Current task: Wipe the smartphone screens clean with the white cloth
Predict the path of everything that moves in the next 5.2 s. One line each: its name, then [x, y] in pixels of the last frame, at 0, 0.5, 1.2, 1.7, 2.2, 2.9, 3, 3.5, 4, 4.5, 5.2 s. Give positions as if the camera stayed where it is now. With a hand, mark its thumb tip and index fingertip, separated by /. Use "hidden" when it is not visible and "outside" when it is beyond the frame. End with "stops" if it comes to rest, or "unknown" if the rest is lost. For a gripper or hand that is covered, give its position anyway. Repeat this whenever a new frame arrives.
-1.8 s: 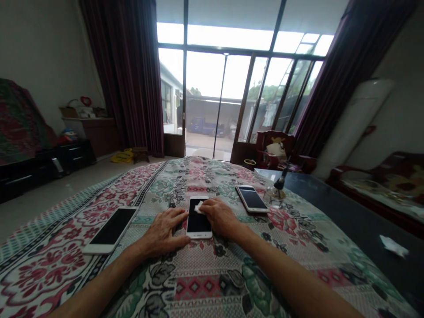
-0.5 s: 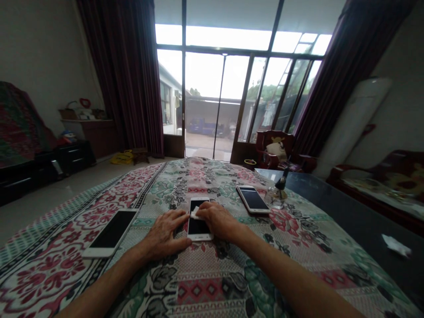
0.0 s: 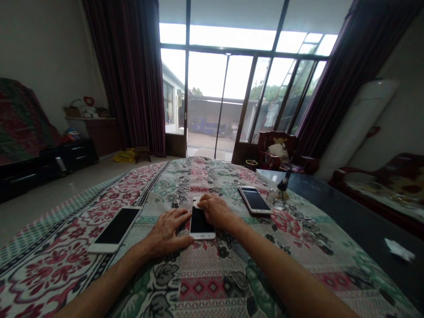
small white cloth: [197, 203] [198, 226] [199, 207] [197, 204] [198, 222] [197, 201] [195, 208] [199, 200] [192, 214] [191, 217] [200, 229]
left hand: [190, 239]/[192, 215] [191, 239]/[194, 216] [191, 239]/[193, 215] [191, 238]/[193, 216] [191, 238]/[193, 216] [190, 236]/[194, 217] [190, 236]/[195, 217] [189, 234]/[194, 217] [189, 233]/[191, 223] [186, 230]/[190, 224] [183, 230]/[194, 217]
right hand: [204, 210]/[198, 211] [210, 226]/[198, 228] [211, 218]/[203, 220] [206, 208]/[199, 209] [211, 224]/[202, 229] [206, 210]/[199, 211] [206, 214]/[199, 217] [208, 207]/[200, 207] [202, 219]/[194, 223] [202, 220]/[194, 224] [215, 228]/[200, 235]

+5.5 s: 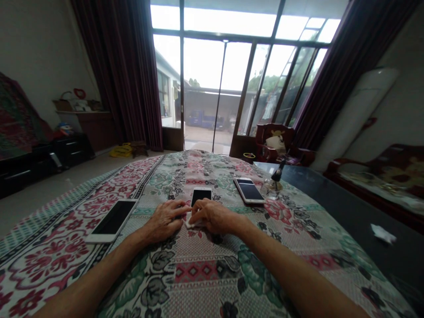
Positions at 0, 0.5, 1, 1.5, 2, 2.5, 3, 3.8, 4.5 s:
small white cloth: [189, 220] [191, 220] [201, 222] [197, 218] [195, 206] [192, 200] [191, 199] [192, 195] [204, 189]
left hand: [180, 219]/[192, 210] [180, 219]/[191, 211] [179, 220]/[192, 211] [179, 220]/[191, 212] [179, 219]/[192, 211] [179, 220]/[191, 211] [179, 220]/[191, 212] [183, 220]/[192, 220] [182, 220]/[192, 219]
right hand: [204, 221]/[190, 227] [205, 221]/[191, 227] [214, 219]/[201, 228] [210, 220]/[198, 224] [202, 214]/[197, 215] [199, 208]/[193, 210] [198, 208]/[191, 209] [202, 201]/[192, 204] [210, 194]/[201, 192]

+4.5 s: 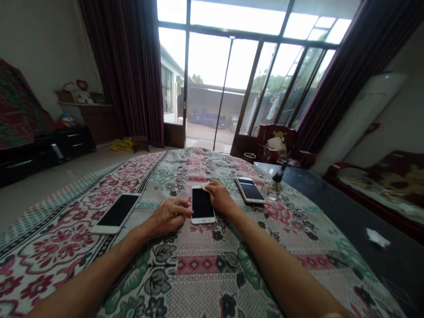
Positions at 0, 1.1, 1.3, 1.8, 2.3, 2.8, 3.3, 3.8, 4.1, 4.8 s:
small white cloth: [205, 186] [209, 195] [208, 196] [209, 196] [207, 194] [208, 197] [207, 195] [208, 199] [209, 203] [208, 199]
left hand: [184, 215]/[194, 215] [192, 223]/[193, 215] [193, 222]/[194, 215] [193, 222]/[194, 215] [193, 220]/[194, 213] [193, 219]/[194, 213] [193, 218]/[194, 212] [193, 219]/[194, 212] [193, 218]/[195, 212] [193, 216]/[193, 203]
right hand: [211, 191]/[203, 190] [216, 196]/[209, 197] [215, 198]/[208, 197] [216, 199]/[209, 199] [215, 198]/[207, 195] [214, 199]/[209, 198] [213, 199]/[208, 197] [213, 201]/[210, 200] [215, 206]/[210, 205] [213, 203]/[207, 202]

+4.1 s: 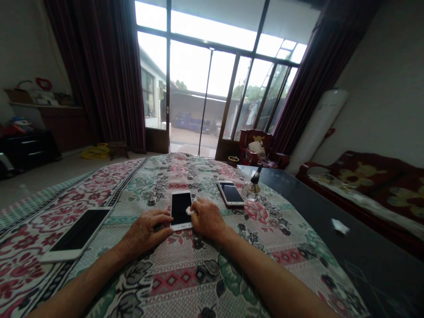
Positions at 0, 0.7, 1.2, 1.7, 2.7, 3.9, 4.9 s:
small white cloth: [189, 210] [189, 206] [188, 218] [179, 219] [177, 220] [183, 220] [179, 223]
left hand: [172, 228]/[174, 222] [172, 226]/[173, 212] [171, 226]/[174, 214] [171, 226]/[175, 216] [169, 226]/[173, 212] [167, 226]/[176, 213] [166, 222]/[175, 214]
right hand: [196, 213]/[191, 212] [194, 209]/[188, 209] [196, 222]/[191, 221] [183, 225]/[180, 226] [180, 221]/[177, 226] [189, 223]/[184, 226] [188, 228]/[182, 231]

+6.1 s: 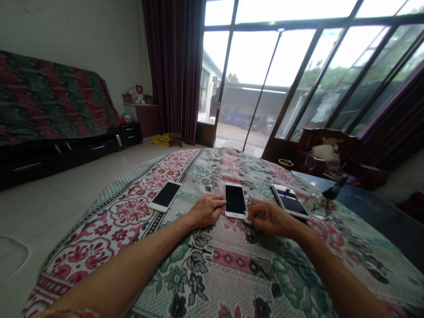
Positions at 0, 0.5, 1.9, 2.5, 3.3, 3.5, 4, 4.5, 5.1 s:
small white cloth: [248, 218] [229, 212] [228, 207] [241, 200] [242, 201] [241, 201] [240, 193] [239, 190] [238, 207]
left hand: [220, 208]/[229, 205] [220, 209]/[228, 206] [221, 208]/[230, 206] [226, 212]/[228, 200] [237, 217]/[226, 199] [236, 217]/[227, 196] stops
right hand: [254, 219]/[251, 224] [237, 219]/[231, 220] [235, 214]/[226, 212] [246, 209]/[237, 201] [248, 207]/[239, 201] [247, 207]/[239, 201] [244, 195]/[237, 194] [242, 191]/[235, 191] [246, 217]/[233, 209]

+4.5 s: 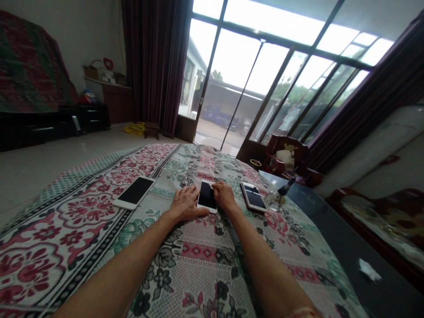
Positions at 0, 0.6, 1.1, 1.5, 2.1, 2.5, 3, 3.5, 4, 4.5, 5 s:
small white cloth: [213, 186] [210, 203] [205, 192] [205, 183] [202, 183] [203, 191] [203, 195] [204, 196] [203, 198] [203, 197] [203, 206]
left hand: [208, 211]/[202, 192] [207, 212]/[202, 192] [207, 213]/[202, 191] [207, 213]/[202, 191] [207, 212]/[202, 191] [205, 211]/[203, 196] [205, 210]/[203, 198] [205, 211]/[203, 199] stops
right hand: [215, 187]/[209, 188] [216, 211]/[205, 205] [212, 199]/[202, 195] [210, 186]/[203, 185] [207, 188]/[199, 185] [210, 199]/[201, 192] [210, 200]/[201, 199] [211, 201]/[201, 201] [211, 202]/[201, 202] [209, 202]/[201, 200] [213, 215]/[200, 212]

